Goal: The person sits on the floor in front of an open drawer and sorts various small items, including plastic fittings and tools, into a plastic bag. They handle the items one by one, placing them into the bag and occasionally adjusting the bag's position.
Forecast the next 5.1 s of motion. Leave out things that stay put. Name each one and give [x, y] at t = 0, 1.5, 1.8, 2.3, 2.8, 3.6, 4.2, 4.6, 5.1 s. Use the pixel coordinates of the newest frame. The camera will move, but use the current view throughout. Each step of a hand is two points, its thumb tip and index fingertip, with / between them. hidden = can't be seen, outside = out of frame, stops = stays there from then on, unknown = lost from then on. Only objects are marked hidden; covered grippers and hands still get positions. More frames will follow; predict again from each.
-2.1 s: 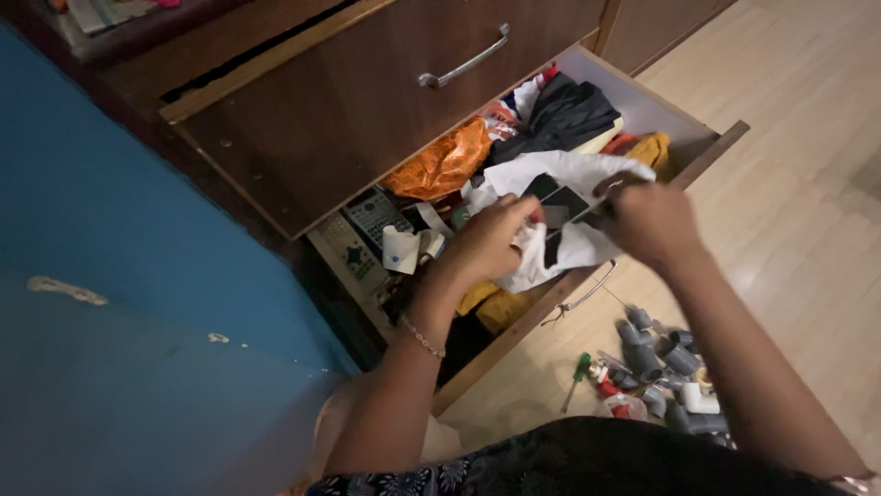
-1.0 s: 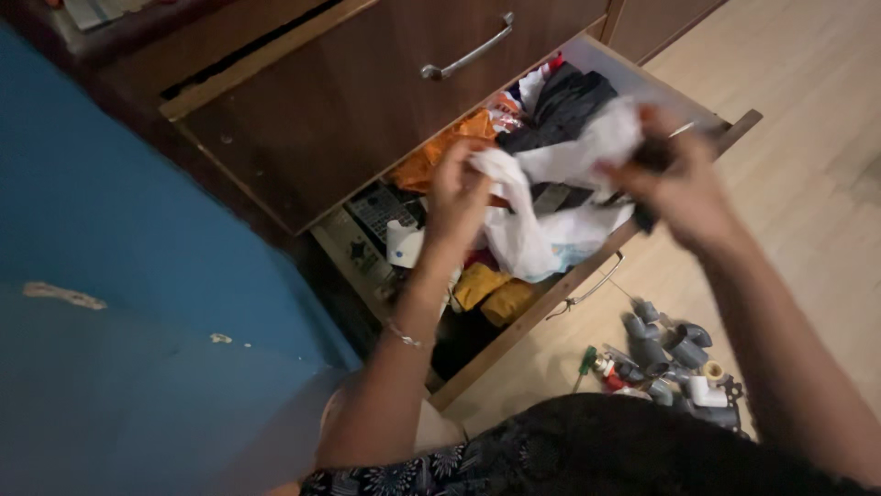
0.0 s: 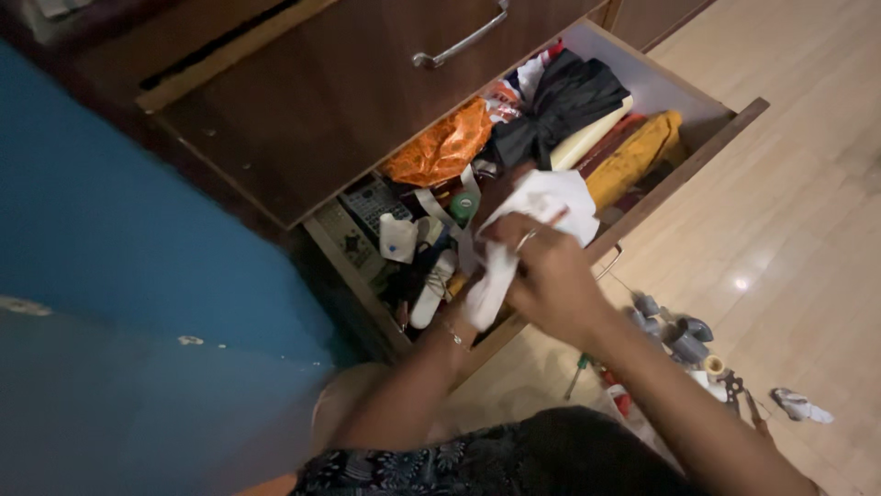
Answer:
white plastic bag with green print: [537, 220] [541, 191] [549, 204] [553, 207] [559, 222] [552, 204] stops
clear plastic bag: [636, 420] [636, 420] [636, 420] [636, 420] [636, 420] [634, 470] [713, 359] [802, 289] [683, 329]
dark wiping cloth: hidden [547, 268] [557, 295] [735, 365] [794, 464] [780, 440] [771, 425] hidden hidden
left hand: [559, 279]/[528, 201] [537, 198]/[509, 160] [546, 246]/[513, 185] [543, 251]/[533, 198] [563, 227]/[541, 188] [605, 453]/[603, 422] [622, 327]/[626, 308] [631, 265]/[637, 219] [558, 307]/[566, 271]
right hand: [496, 269]/[487, 238] [545, 218]/[539, 225] [540, 274]/[540, 252] [711, 324]/[695, 302] [762, 441]/[767, 427] [651, 471]/[647, 460] [755, 412]/[775, 393] outside/[622, 488] [643, 465]/[646, 449]

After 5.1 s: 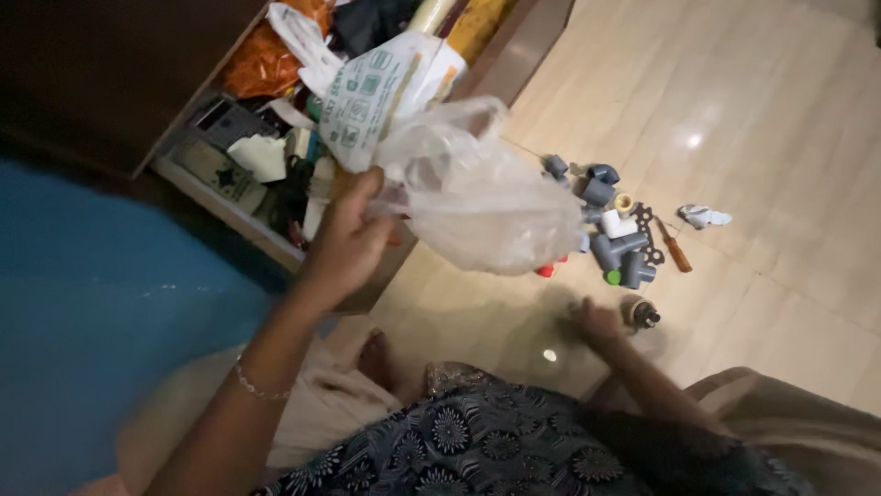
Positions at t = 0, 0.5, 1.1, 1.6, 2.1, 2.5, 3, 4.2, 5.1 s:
clear plastic bag: [478, 193] [448, 260] [380, 275] [311, 261] [299, 145] [337, 110] [318, 157] [188, 139] [217, 189]
dark wiping cloth: hidden hidden [498, 251] [541, 160] [508, 115] [542, 93] [497, 130] [410, 111] hidden
left hand: [390, 211]/[393, 171] [421, 242]/[419, 209] [383, 278]/[397, 249] [366, 219]/[338, 184] [320, 138]/[263, 92] [363, 171]/[348, 123] [262, 137]/[264, 116] [237, 163]/[220, 122] [221, 207]/[205, 173]
right hand: [572, 325]/[574, 310] [580, 315]/[578, 302] [480, 257]/[473, 226] [511, 104]/[501, 95] [462, 154]/[478, 108] [510, 49]/[494, 52] [455, 164]/[440, 118] [394, 155]/[382, 78] [334, 199]/[332, 158]

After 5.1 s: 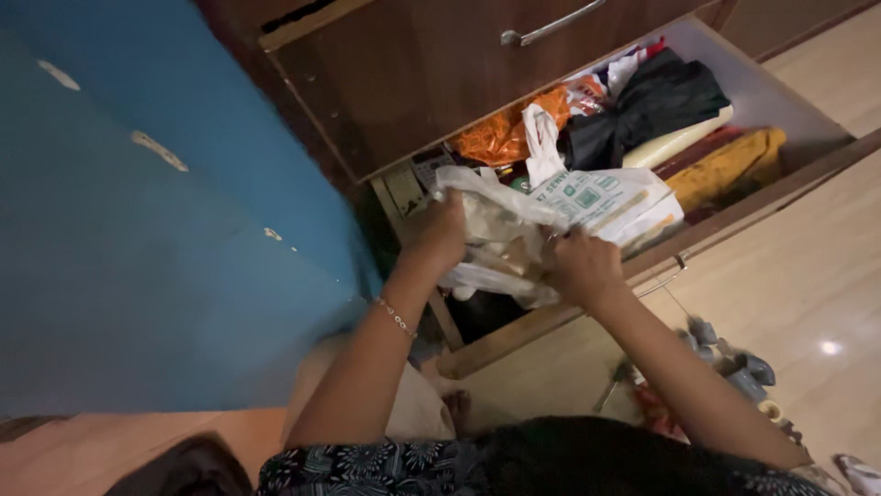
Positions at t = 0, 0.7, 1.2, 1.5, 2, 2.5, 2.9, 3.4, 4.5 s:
clear plastic bag: [498, 234] [501, 232] [505, 239] [499, 244] [508, 234] [492, 235] [493, 253] [489, 247] [490, 245]
dark wiping cloth: hidden hidden [573, 221] hidden hidden hidden [511, 245] [533, 257] hidden
left hand: [448, 229]/[451, 197] [453, 214]/[452, 193] [452, 266]/[463, 190] [456, 289]/[485, 231] [493, 233]/[497, 207] [474, 249]/[480, 224] [464, 312]/[494, 232] [477, 283]/[492, 218] [627, 318]/[663, 291]
right hand: [536, 271]/[551, 237] [551, 275]/[552, 227] [554, 234]/[560, 209] [527, 279]/[521, 263] [513, 275]/[517, 245] [520, 272]/[522, 267] [526, 268]/[519, 251] [530, 267]/[515, 239] outside

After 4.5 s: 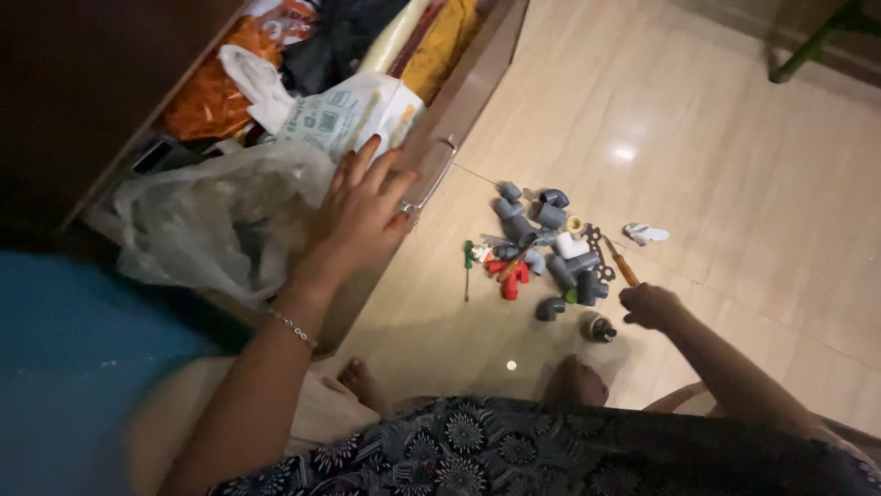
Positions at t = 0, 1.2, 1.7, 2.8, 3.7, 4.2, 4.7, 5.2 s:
dark wiping cloth: hidden [548, 231] [533, 235] [525, 212] [504, 209] [502, 210] [495, 200] [475, 228]
round cream and black fitting: [596, 328] [532, 228] [501, 230] [485, 225] [465, 218] [484, 224] [468, 229] [455, 221]
left hand: [406, 216]/[416, 176] [497, 230]/[480, 191] [498, 249]/[483, 211] [486, 248]/[470, 205] [449, 202]/[452, 196] [487, 250]/[469, 196] [474, 258]/[435, 175] [457, 247]/[443, 164]
right hand: [625, 323]/[629, 307] [526, 255]/[533, 224] [542, 246]/[531, 216] [526, 198]/[520, 192] [523, 224]/[510, 192] [501, 217]/[489, 208] [510, 206]/[500, 190] [505, 248]/[464, 226]

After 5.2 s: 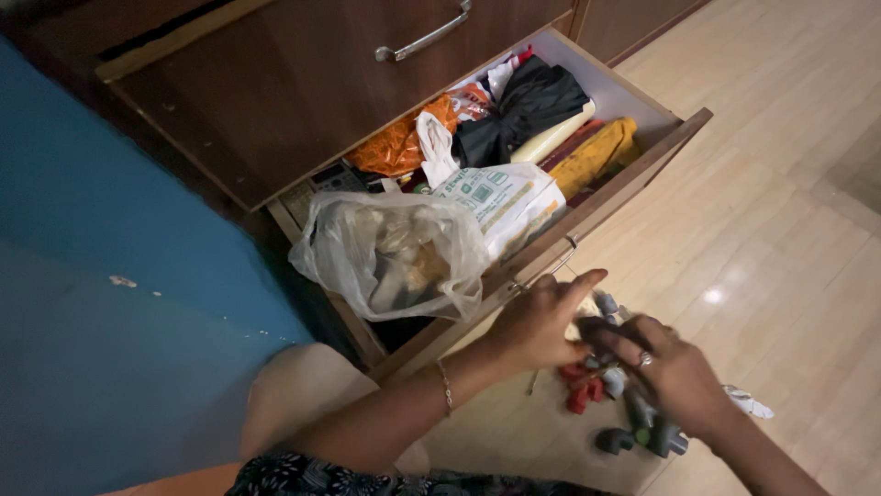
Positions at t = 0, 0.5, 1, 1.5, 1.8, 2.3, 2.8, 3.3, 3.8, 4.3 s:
dark wiping cloth: [606, 338] [664, 316] [657, 326] [665, 333] [665, 333] [681, 340] [722, 383] [679, 434] [660, 400] [637, 358]
round cream and black fitting: [584, 322] [451, 243] [427, 262] [410, 276] [411, 273] stops
gray PVC elbow fitting: [614, 440] [614, 440] [614, 440] [614, 440] [614, 440] [614, 440] [614, 440] [614, 440] [618, 439] [614, 339]
left hand: [585, 349]/[602, 272] [459, 262]/[449, 227] [410, 261]/[412, 252] [409, 262]/[407, 252] [418, 253]/[426, 246] [480, 218]/[471, 207] [534, 271]/[544, 241] [540, 297]/[548, 256] [542, 305]/[553, 280] [598, 340]/[600, 289]
right hand: [629, 368]/[597, 332] [680, 344]/[650, 304] [682, 354]/[643, 311] [675, 347]/[661, 327] [677, 335]/[661, 321] [694, 332]/[671, 320] [730, 360]/[707, 365] [662, 429]/[671, 431] [612, 442]/[612, 440] [610, 365]/[619, 350]

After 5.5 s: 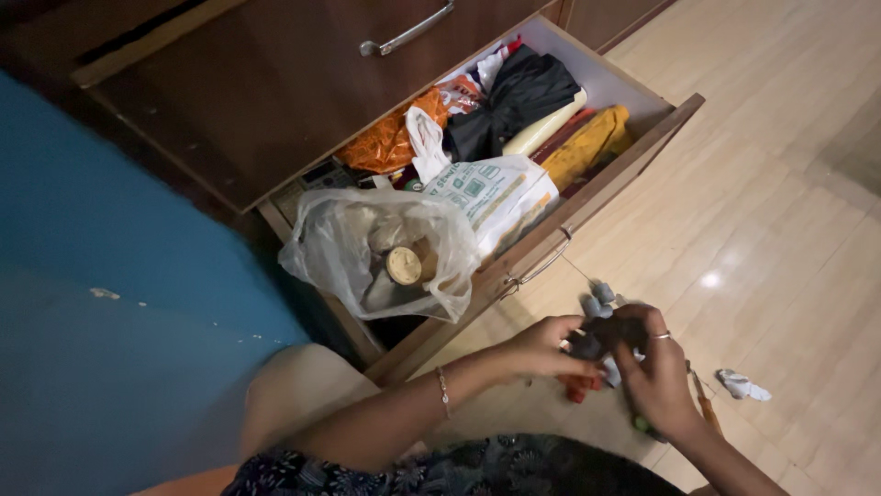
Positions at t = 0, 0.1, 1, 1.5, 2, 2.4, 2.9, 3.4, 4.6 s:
dark wiping cloth: [619, 333] [613, 333] [613, 347] [591, 338] [580, 323] [622, 358] [614, 352] [643, 319] [803, 424]
gray PVC elbow fitting: [584, 343] [583, 335] [591, 316] [569, 308] [562, 317] [591, 313] [582, 317] [534, 254] [435, 242]
left hand: [596, 369]/[603, 347] [594, 359]/[595, 337] [572, 321]/[587, 295] [578, 337]/[578, 295] [583, 342]/[577, 308] [587, 331]/[579, 298] [569, 330]/[587, 304] [532, 266]/[528, 229] [561, 285]/[562, 275]
right hand: [617, 343]/[621, 315] [613, 345]/[616, 318] [616, 338]/[595, 330] [591, 354]/[582, 325] [594, 345]/[591, 318] [624, 306]/[594, 313] [611, 318]/[602, 316] [660, 312]/[632, 305] [800, 417]/[780, 407]

